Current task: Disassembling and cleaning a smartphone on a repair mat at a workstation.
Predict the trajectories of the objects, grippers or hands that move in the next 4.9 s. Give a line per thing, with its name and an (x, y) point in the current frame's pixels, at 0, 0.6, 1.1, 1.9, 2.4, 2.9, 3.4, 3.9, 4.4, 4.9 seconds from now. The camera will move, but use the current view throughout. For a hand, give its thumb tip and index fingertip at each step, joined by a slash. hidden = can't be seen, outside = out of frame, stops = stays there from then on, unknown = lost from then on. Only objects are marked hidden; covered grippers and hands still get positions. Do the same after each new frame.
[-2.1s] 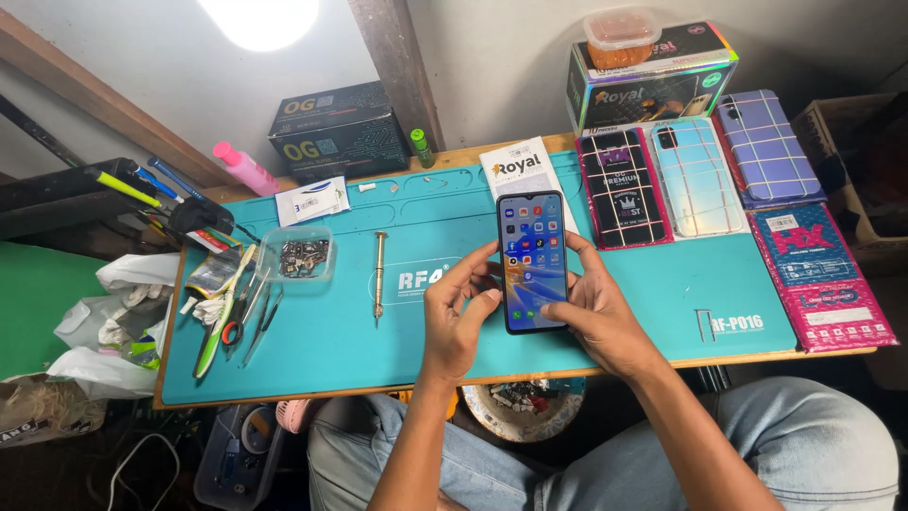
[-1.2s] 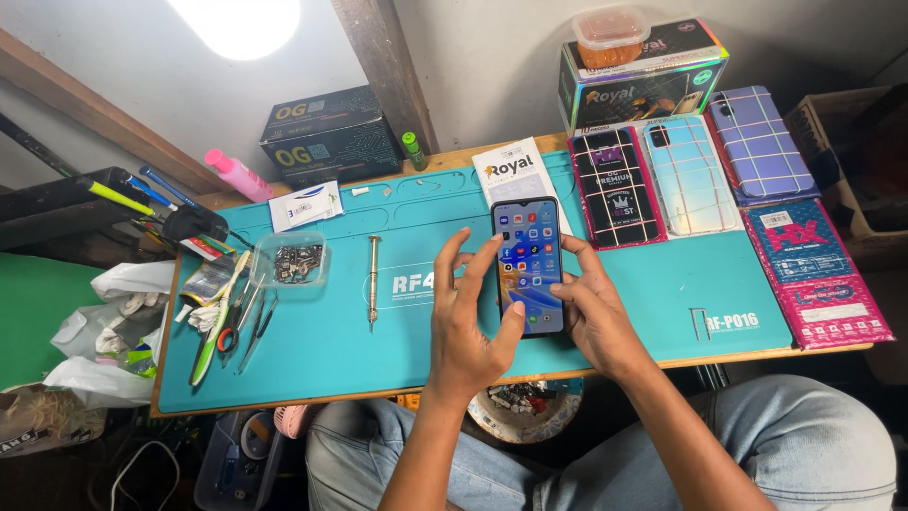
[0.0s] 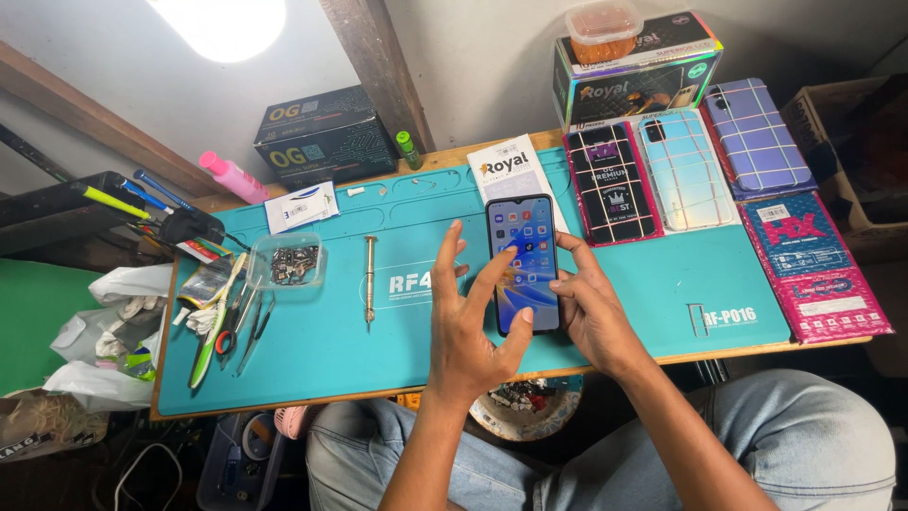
left hand: (528, 312)/(517, 253) (513, 299)/(491, 241) (490, 289)/(483, 237) (491, 287)/(490, 242) (499, 288)/(488, 236) (504, 291)/(493, 237) (501, 290)/(486, 235) (500, 290)/(485, 235) (503, 291)/(493, 240) (496, 292)/(502, 250)
right hand: (557, 281)/(550, 232) (553, 287)/(547, 230) (545, 317)/(546, 221) (545, 317)/(547, 222) (542, 315)/(543, 220) (539, 309)/(538, 230) (556, 292)/(542, 236) (554, 290)/(540, 233) (562, 277)/(544, 236) (565, 278)/(544, 232)

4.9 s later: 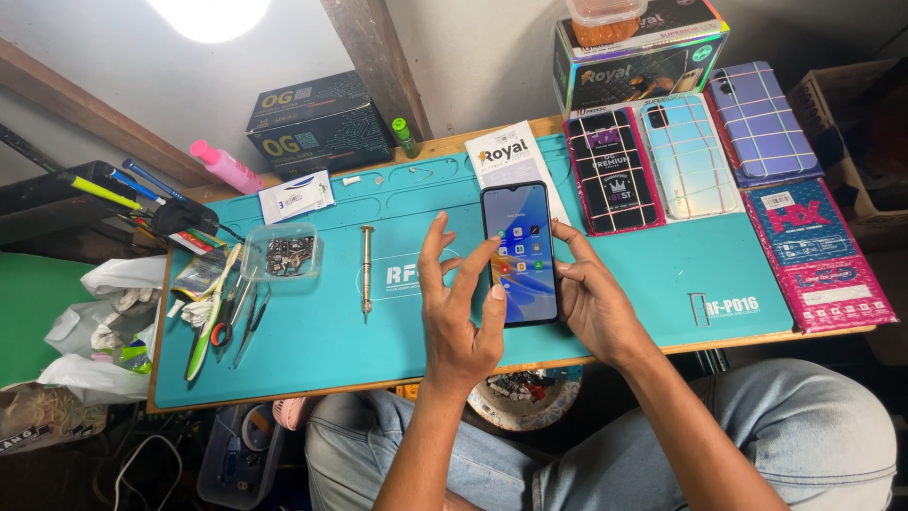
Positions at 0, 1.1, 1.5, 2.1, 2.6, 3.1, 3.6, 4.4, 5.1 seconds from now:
black smartphone: (519, 254) (535, 240) (548, 229) (550, 229) (547, 230) (531, 236) stops
left hand: (495, 284)/(502, 240) (540, 316)/(555, 289) (542, 317)/(555, 291) (544, 318)/(552, 284) (535, 315)/(540, 258) (482, 270)/(488, 236) (558, 321)/(499, 235) (547, 314)/(496, 231) (549, 315)/(495, 232)
right hand: (566, 268)/(545, 221) (585, 251)/(555, 212) (604, 242)/(571, 210) (605, 243)/(572, 207) (589, 253)/(569, 208) (557, 295)/(560, 212) (567, 285)/(553, 214) (556, 293)/(547, 209) (554, 292)/(545, 215)

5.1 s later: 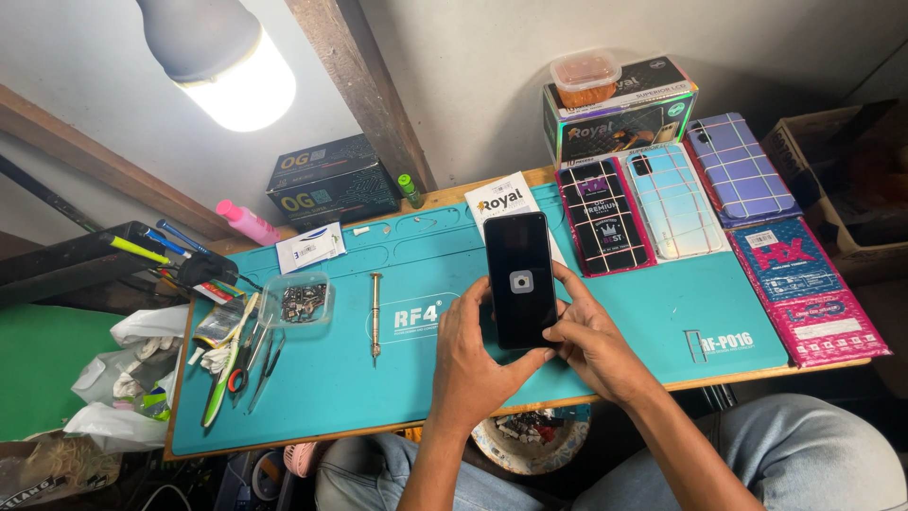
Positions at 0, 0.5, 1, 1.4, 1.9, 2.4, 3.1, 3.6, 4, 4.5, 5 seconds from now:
right hand: (551, 333)/(540, 260) (552, 334)/(544, 260) (552, 330)/(544, 259) (551, 331)/(540, 259) (554, 332)/(550, 263) (543, 327)/(546, 262) (549, 333)/(545, 262) (548, 334)/(543, 262) (551, 308)/(548, 263) (557, 305)/(552, 265) (553, 326)/(549, 266)

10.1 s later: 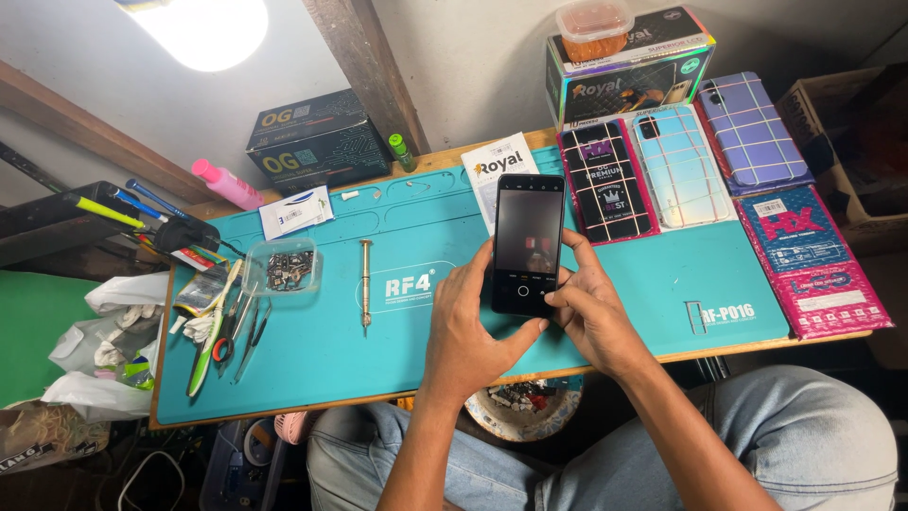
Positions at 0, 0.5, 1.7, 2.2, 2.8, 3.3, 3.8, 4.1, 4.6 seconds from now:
right hand: (556, 299)/(557, 236) (555, 299)/(556, 236) (549, 310)/(543, 238) (548, 308)/(545, 231) (552, 298)/(547, 231) (552, 299)/(547, 230) (552, 299)/(553, 219) stops

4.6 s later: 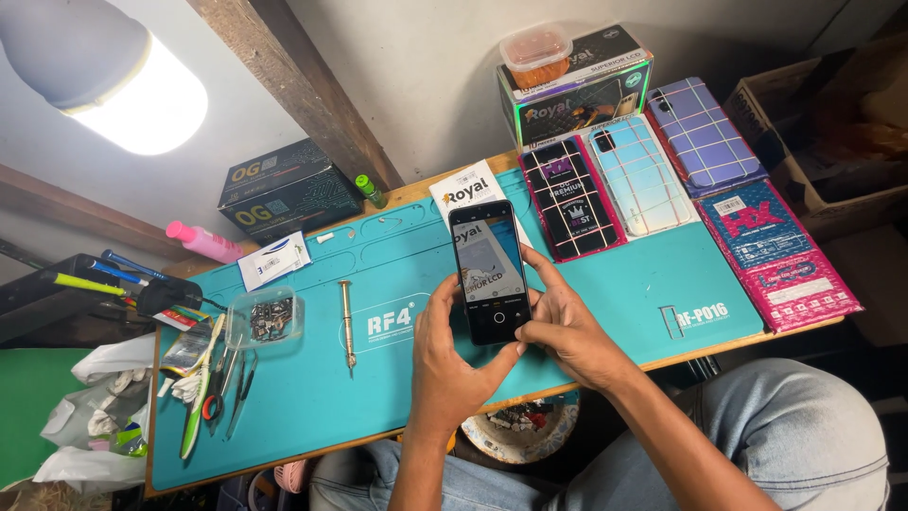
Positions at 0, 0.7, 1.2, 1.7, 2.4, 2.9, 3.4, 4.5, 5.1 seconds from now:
black smartphone: (491, 273) (495, 290) (495, 295) (494, 294) (494, 293) (494, 293) (493, 295) (495, 294) (505, 295)
left hand: (519, 348)/(461, 277) (445, 313)/(462, 277) (444, 317)/(466, 285) (445, 315)/(467, 286) (452, 314)/(467, 289) (450, 314)/(462, 283) (468, 320)/(445, 262) (468, 319)/(446, 262) (453, 318)/(432, 266)
right hand: (525, 336)/(515, 243) (529, 304)/(520, 257) (507, 313)/(513, 259) (525, 312)/(518, 260) (517, 309)/(515, 259) (504, 315)/(512, 258) (498, 322)/(508, 260) (520, 312)/(515, 257) (530, 296)/(525, 257)

